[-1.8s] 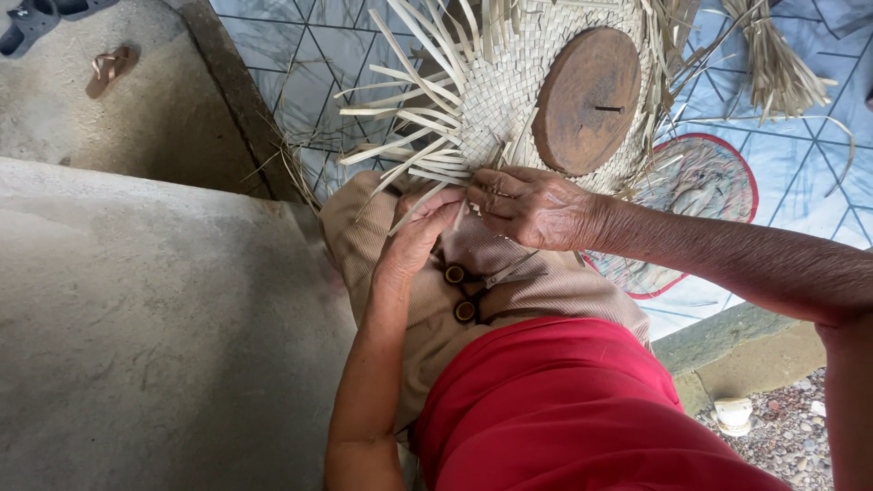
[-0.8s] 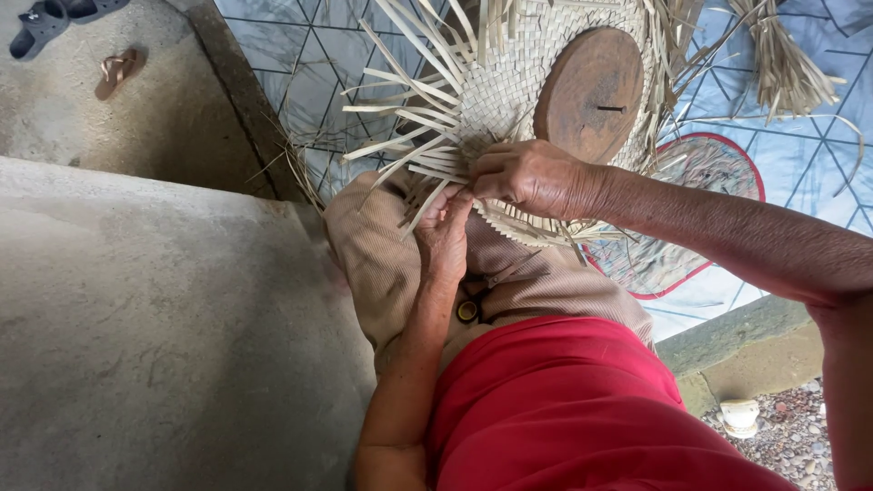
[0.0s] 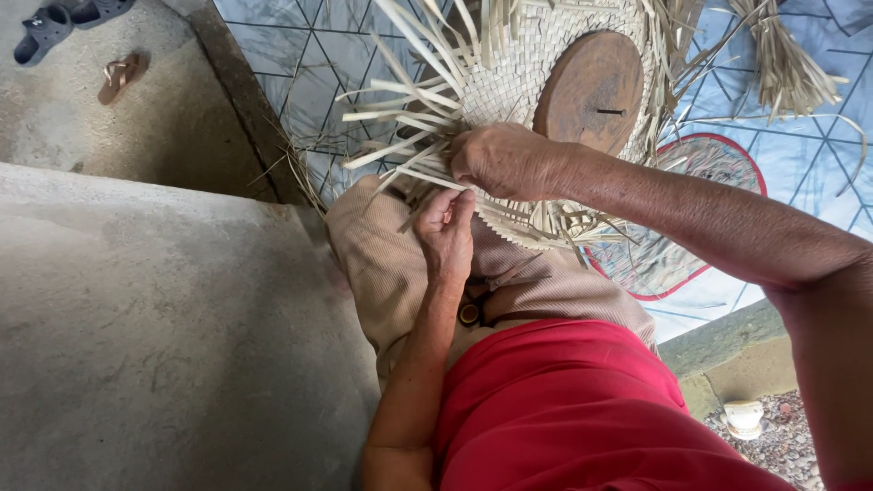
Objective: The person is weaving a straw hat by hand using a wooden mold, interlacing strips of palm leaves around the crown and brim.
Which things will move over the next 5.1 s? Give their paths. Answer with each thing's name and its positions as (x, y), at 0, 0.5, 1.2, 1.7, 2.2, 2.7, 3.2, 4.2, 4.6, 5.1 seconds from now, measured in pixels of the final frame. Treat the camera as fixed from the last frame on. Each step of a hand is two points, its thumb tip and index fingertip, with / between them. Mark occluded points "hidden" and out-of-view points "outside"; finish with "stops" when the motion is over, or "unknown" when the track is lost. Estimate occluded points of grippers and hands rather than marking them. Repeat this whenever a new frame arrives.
right hand: (461, 182)/(454, 181) (478, 190)/(462, 196) (440, 182)/(434, 181) (449, 175)/(456, 173) (514, 204)/(500, 206) (482, 184)/(467, 183) (472, 182)/(471, 180) (492, 187)/(498, 190) (447, 187)/(435, 186) (456, 200)/(445, 204)

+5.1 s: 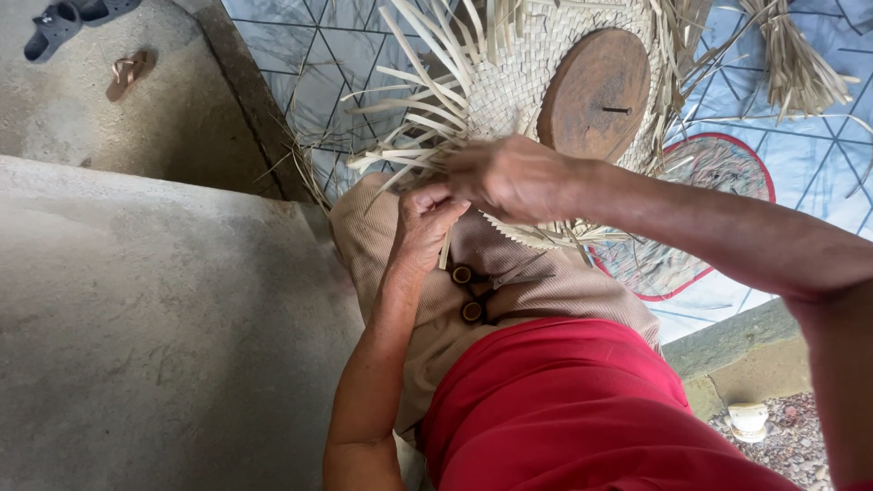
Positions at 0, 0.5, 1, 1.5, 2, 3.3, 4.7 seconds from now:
left hand: (476, 194)/(475, 185) (474, 197)/(479, 191) (479, 193)/(481, 185) (473, 185)/(476, 184) (474, 181)/(473, 176) (474, 186)/(477, 180) (483, 172)/(485, 180)
right hand: (464, 197)/(453, 202) (486, 211)/(490, 210) (484, 209)/(488, 208) (530, 176)/(516, 162) (489, 180)/(485, 173) (465, 177)/(451, 173) (463, 164)/(452, 168)

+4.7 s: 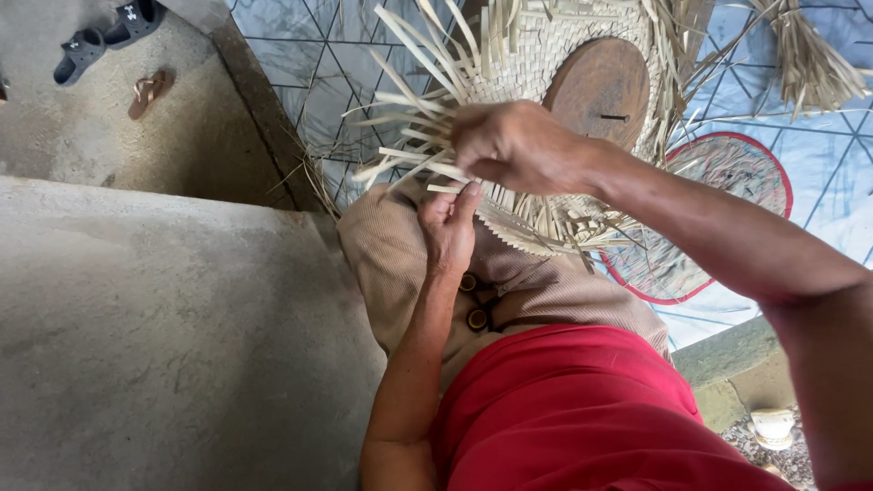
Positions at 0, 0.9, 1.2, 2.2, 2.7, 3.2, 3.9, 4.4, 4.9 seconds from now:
left hand: (481, 179)/(483, 187) (484, 179)/(465, 180) (478, 193)/(468, 202) (460, 190)/(461, 192) (467, 198)/(467, 189) (463, 200)/(475, 185) (466, 184)/(469, 184) stops
right hand: (459, 173)/(448, 176) (476, 189)/(462, 186) (480, 197)/(472, 188) (444, 187)/(428, 182) (482, 212)/(469, 206) (481, 208)/(478, 205) (488, 181)/(488, 180) (468, 193)/(461, 193) (455, 163)/(425, 160)

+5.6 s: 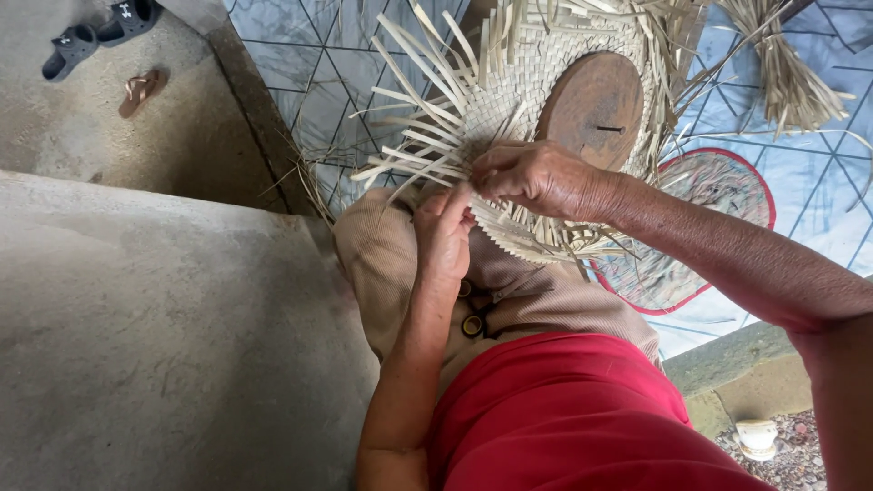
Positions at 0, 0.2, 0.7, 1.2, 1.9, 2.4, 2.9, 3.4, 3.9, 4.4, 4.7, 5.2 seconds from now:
left hand: (469, 186)/(464, 195) (481, 185)/(477, 186) (475, 190)/(474, 185) (478, 183)/(478, 189) (476, 175)/(463, 178) (484, 178)/(462, 177) (478, 200)/(470, 190) (456, 196)/(458, 201) (461, 198)/(460, 180) (466, 198)/(462, 178) (465, 198)/(460, 175) (465, 202)/(462, 200)
right hand: (480, 197)/(471, 199) (475, 181)/(464, 185) (456, 176)/(455, 183) (486, 201)/(484, 204) (511, 217)/(512, 222) (466, 187)/(452, 181) (473, 207)/(462, 199) (447, 263)/(434, 260) (450, 174)/(437, 169) (455, 160)/(451, 168) (449, 168)/(447, 180) (437, 128)/(447, 153)

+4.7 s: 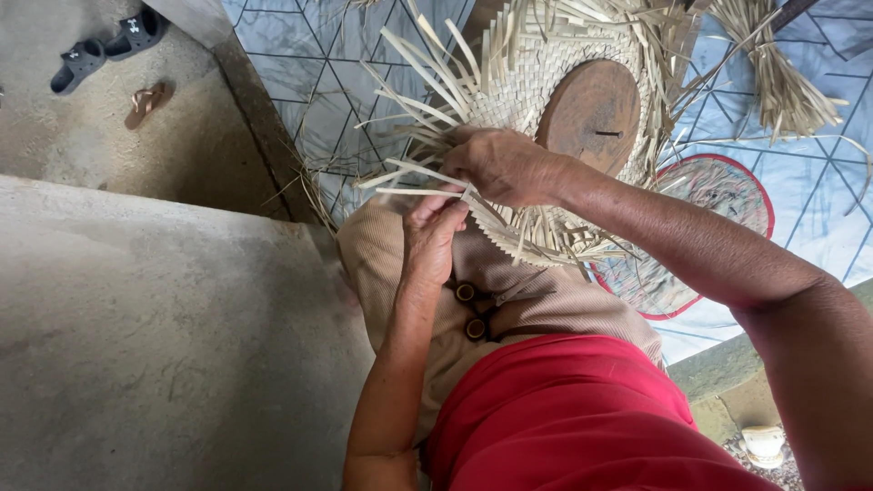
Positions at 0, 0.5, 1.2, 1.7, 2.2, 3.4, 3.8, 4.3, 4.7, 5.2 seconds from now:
left hand: (467, 203)/(462, 181) (467, 207)/(464, 205) (461, 195)/(459, 191) (466, 200)/(464, 192) (464, 201)/(460, 191) (472, 200)/(473, 190) (463, 196)/(462, 188) (464, 188)/(465, 189) (466, 189)/(465, 192) (465, 200)/(462, 203)
right hand: (452, 174)/(449, 185) (440, 135)/(449, 158) (479, 195)/(480, 189) (483, 176)/(474, 180) (441, 185)/(436, 188) (476, 211)/(478, 214) (488, 198)/(496, 186) (474, 201)/(474, 202) (478, 205)/(472, 205) (438, 181)/(431, 187)

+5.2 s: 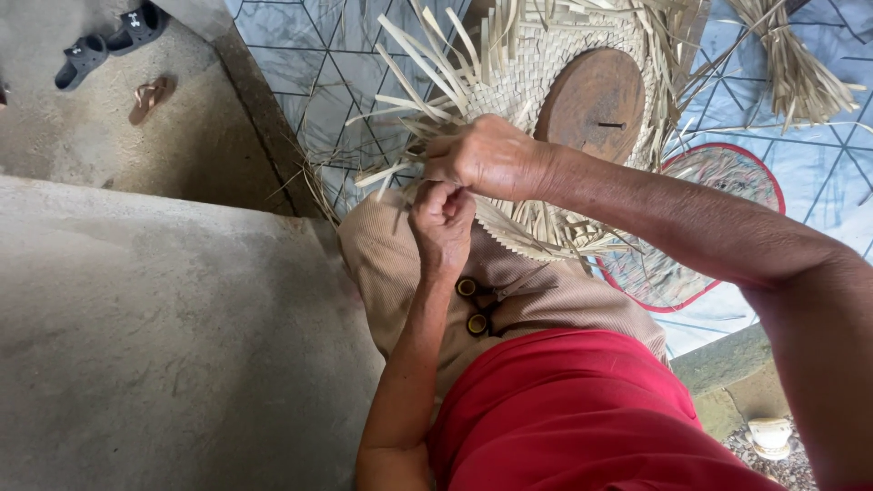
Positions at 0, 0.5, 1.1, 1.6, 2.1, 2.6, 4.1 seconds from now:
partly woven straw hat: (557, 123) (558, 121) (560, 124) (553, 125) (560, 124) (561, 120) (547, 12)
left hand: (468, 192)/(465, 196) (468, 182)/(471, 189) (473, 178)/(472, 182) (471, 183)/(469, 176) (468, 175)/(468, 182) (484, 162)/(484, 168) (480, 122)/(463, 120)
right hand: (440, 174)/(432, 179) (465, 178)/(457, 175) (474, 178)/(469, 178) (459, 163)/(451, 168) (455, 155)/(454, 161) (516, 226)/(520, 228) (551, 148)/(549, 143)

